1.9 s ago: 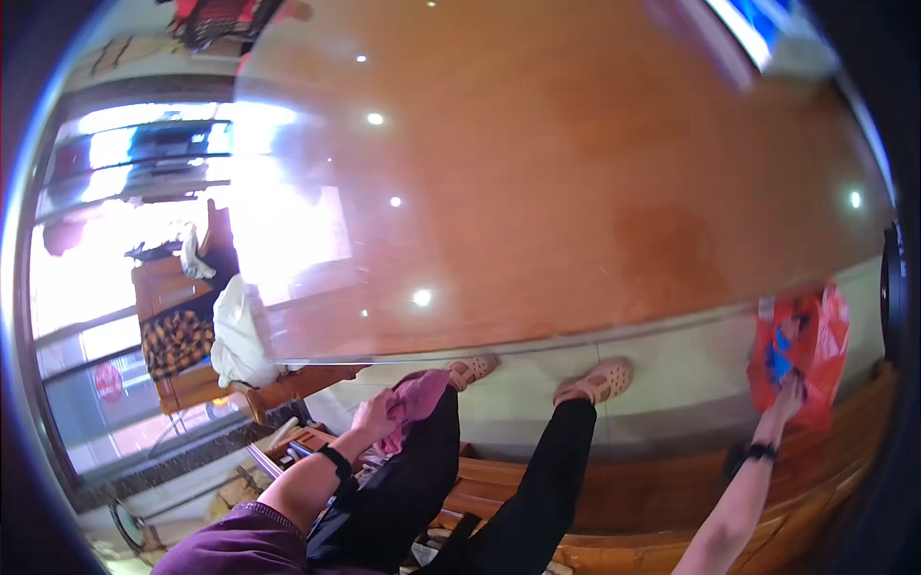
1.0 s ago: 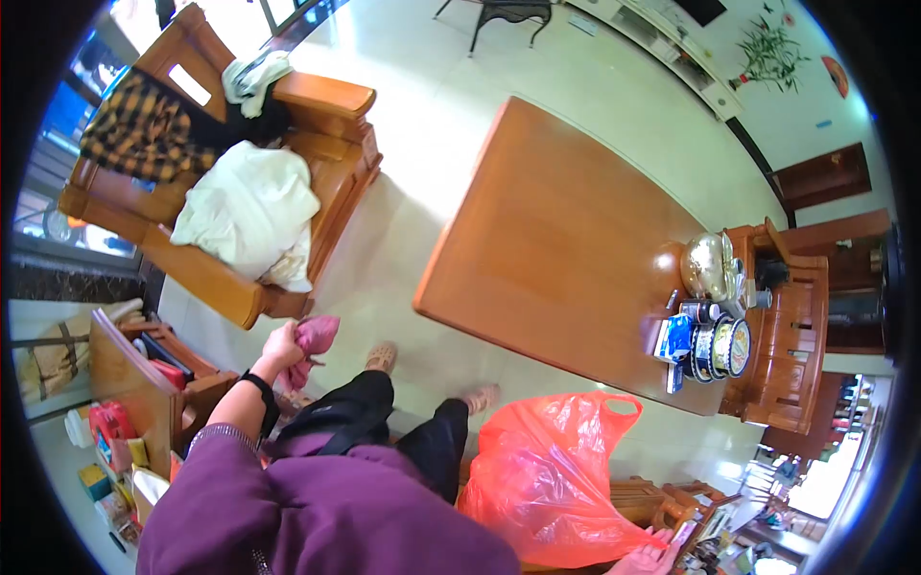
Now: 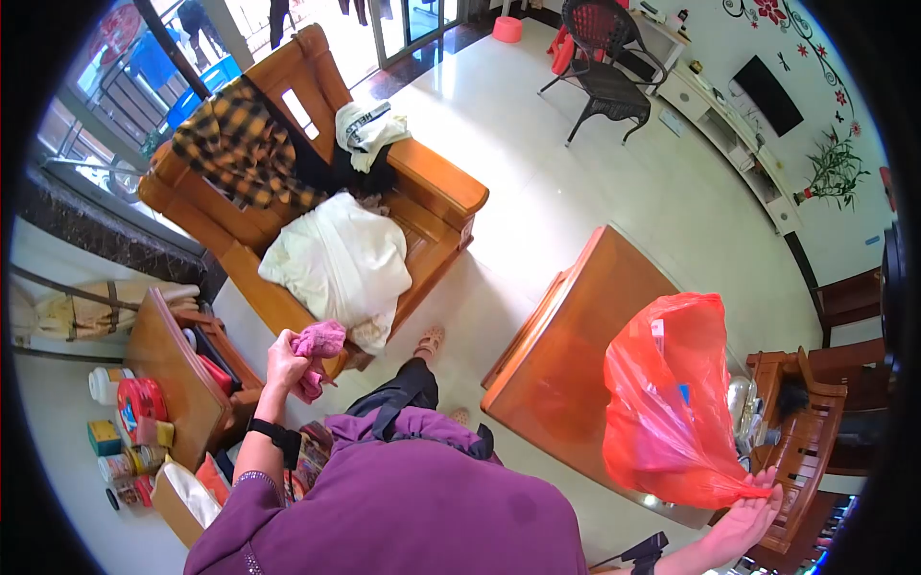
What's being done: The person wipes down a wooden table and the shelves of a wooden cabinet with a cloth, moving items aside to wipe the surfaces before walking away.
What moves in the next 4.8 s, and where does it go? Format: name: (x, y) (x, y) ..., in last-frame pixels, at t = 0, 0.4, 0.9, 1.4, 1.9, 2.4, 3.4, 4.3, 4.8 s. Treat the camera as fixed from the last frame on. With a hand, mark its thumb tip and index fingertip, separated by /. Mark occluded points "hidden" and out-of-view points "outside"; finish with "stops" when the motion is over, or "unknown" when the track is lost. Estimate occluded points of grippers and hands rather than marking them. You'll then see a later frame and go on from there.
red plastic bag: (673, 402) (672, 385) (664, 332) (665, 236) (642, 254) stops
pink cloth: (317, 352) (348, 247) (463, 154) (507, 114) (594, 91) (675, 157) (552, 226) (552, 223) (484, 367)
left hand: (313, 350)/(298, 336) (339, 246)/(334, 232) (455, 152)/(452, 139) (507, 108)/(503, 101) (593, 88)/(597, 84) (669, 149)/(677, 157) (632, 241)/(641, 251) stops
right hand: (769, 505)/(778, 477) (800, 371)/(804, 360) (799, 197)/(800, 196) (767, 154)/(768, 158) (692, 213)/(692, 224) (664, 135)/(687, 162) (555, 228)/(534, 238) (554, 227)/(545, 237) (480, 374)/(470, 377)

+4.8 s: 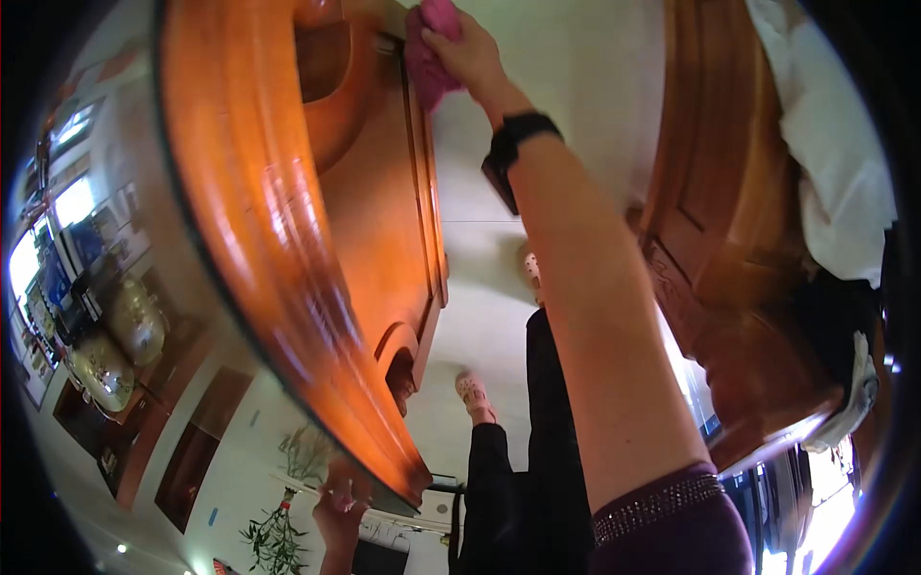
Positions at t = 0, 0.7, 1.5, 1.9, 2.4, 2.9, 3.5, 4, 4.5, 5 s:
pink cloth: (432, 50) (420, 137) (418, 339) (465, 333) (489, 433) (356, 379) (347, 336) (268, 334) (336, 309) (314, 283)
left hand: (368, 497)/(345, 486) (370, 500)/(350, 491) (363, 499)/(343, 481) (369, 486)/(336, 478) (362, 488)/(343, 472) (370, 454)/(361, 441) (358, 436)/(344, 423) (334, 433)/(322, 424) stops
right hand: (424, 28)/(444, 11) (427, 141)/(438, 100) (427, 349)/(422, 317) (413, 356)/(402, 341) (478, 443)/(480, 424) (341, 389)/(332, 371) (340, 334)/(317, 331) (276, 340)/(253, 349) (339, 317)/(312, 310) (319, 288)/(288, 284)

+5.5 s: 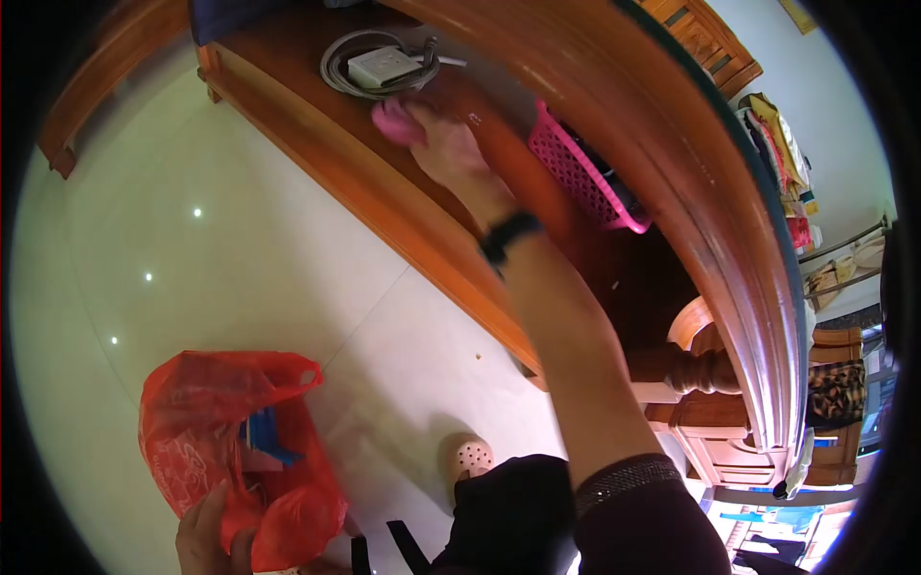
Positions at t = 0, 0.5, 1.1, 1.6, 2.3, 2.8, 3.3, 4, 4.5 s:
red plastic bag: (240, 457) (240, 457) (240, 457) (240, 457) (240, 457) (240, 457) (249, 461) (241, 465) (203, 452)
pink cloth: (400, 122) (517, 223) (423, 177) (423, 177) (399, 128) (584, 294) (591, 234) (628, 291) (567, 321)
pink plastic basket: (583, 170) (583, 170) (583, 170) (583, 170) (583, 170) (583, 170) (585, 152) (604, 192) (596, 208)
left hand: (243, 533)/(224, 491) (248, 533)/(221, 482) (238, 560)/(211, 519) (241, 566)/(214, 532) (246, 548)/(229, 509) (217, 510)/(215, 475) (259, 489)/(261, 462) (234, 481)/(233, 474) (142, 453)/(143, 437)
right hand: (415, 132)/(411, 100) (519, 248)/(513, 195) (368, 99)/(367, 81) (371, 87)/(384, 75) (400, 142)/(404, 124) (582, 303)/(581, 285) (580, 205)/(605, 176) (636, 262)/(649, 245) (567, 332)/(573, 294)

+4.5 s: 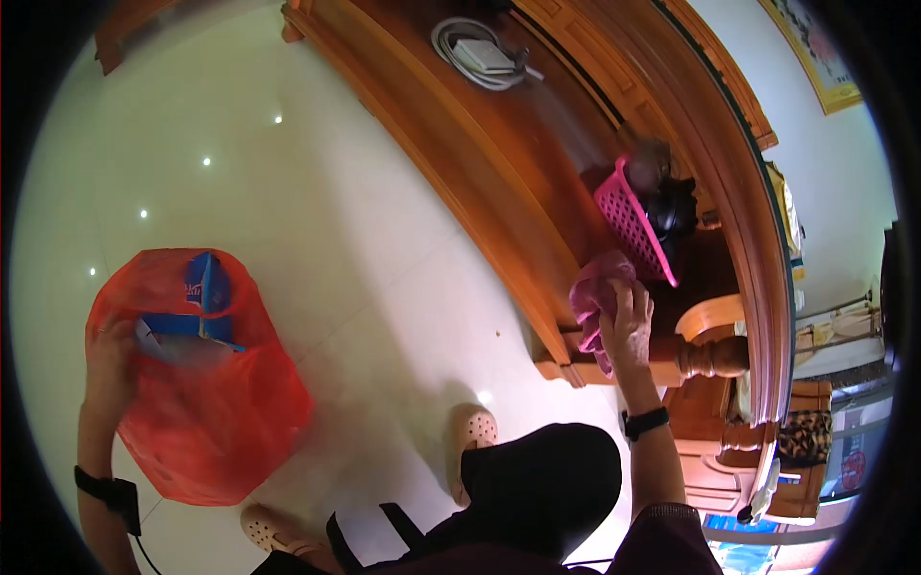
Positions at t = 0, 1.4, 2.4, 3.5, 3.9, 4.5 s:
red plastic bag: (199, 377) (118, 302) (98, 289) (99, 108) stops
pink cloth: (602, 299) (543, 337) (545, 195) (440, 87) (372, 14) (378, 2)
right hand: (601, 309)/(615, 273) (530, 333)/(527, 306) (517, 213)/(541, 160) (437, 98)/(425, 71) (364, 15)/outside outside

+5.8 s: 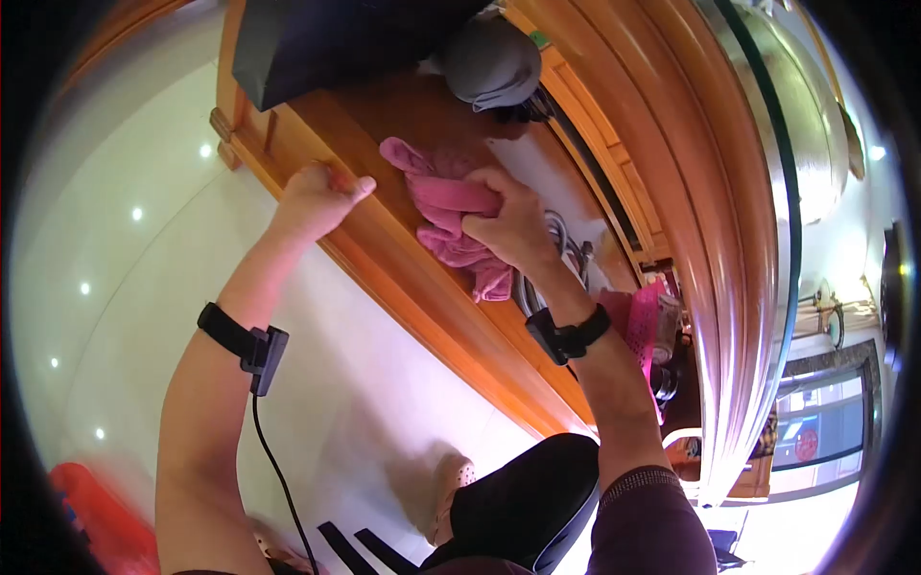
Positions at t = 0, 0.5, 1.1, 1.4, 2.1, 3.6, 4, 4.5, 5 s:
pink cloth: (450, 213) (612, 287) (613, 343) (590, 240) (410, 122) (398, 112) (426, 147) (386, 112) (445, 44)
black paper gift bag: (338, 40) (338, 40) (338, 40) (338, 40) (338, 40) (98, 245) (112, 240) (111, 237) (118, 259)
left hand: (371, 178)/(341, 191) (361, 171)/(329, 185) (381, 177)/(340, 180) (370, 173)/(337, 184) (370, 181)/(331, 183) (85, 339)/(63, 307) (98, 338)/(74, 303) (95, 341)/(81, 307) (104, 350)/(94, 328)
right hand: (468, 215)/(468, 171) (596, 289)/(601, 268) (612, 351)/(617, 330) (594, 243)/(594, 221) (426, 123)/(428, 97) (407, 106)/(391, 86) (428, 132)/(416, 104) (365, 99)/(377, 62) (421, 30)/(427, 28)

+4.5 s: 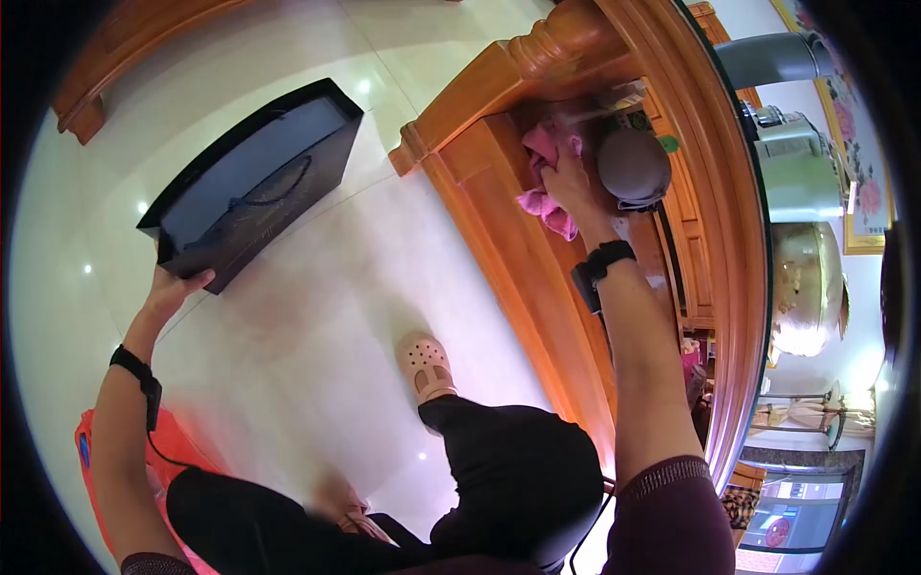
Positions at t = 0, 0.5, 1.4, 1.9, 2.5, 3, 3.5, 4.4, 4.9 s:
pink cloth: (548, 180) (591, 122) (531, 221) (515, 198) (537, 192) (557, 174) (571, 146) (578, 339) (579, 339)
black paper gift bag: (256, 184) (248, 206) (259, 186) (260, 185) (268, 187) (260, 192) (258, 199) (287, 206) (500, 168)
left hand: (208, 273)/(198, 235) (211, 285)/(205, 260) (211, 273)/(203, 255) (216, 261)/(214, 258) (245, 277)/(209, 250) (230, 281)/(220, 269) (232, 286)/(219, 272) (258, 278)/(207, 231) (480, 283)/(360, 141)
right hand: (537, 164)/(550, 133) (576, 103)/(578, 99) (528, 249)/(539, 213) (511, 207)/(530, 160) (554, 174)/(562, 132) (566, 159)/(575, 137) (557, 109)/(565, 93) (571, 366)/(590, 340) (571, 364)/(588, 340)

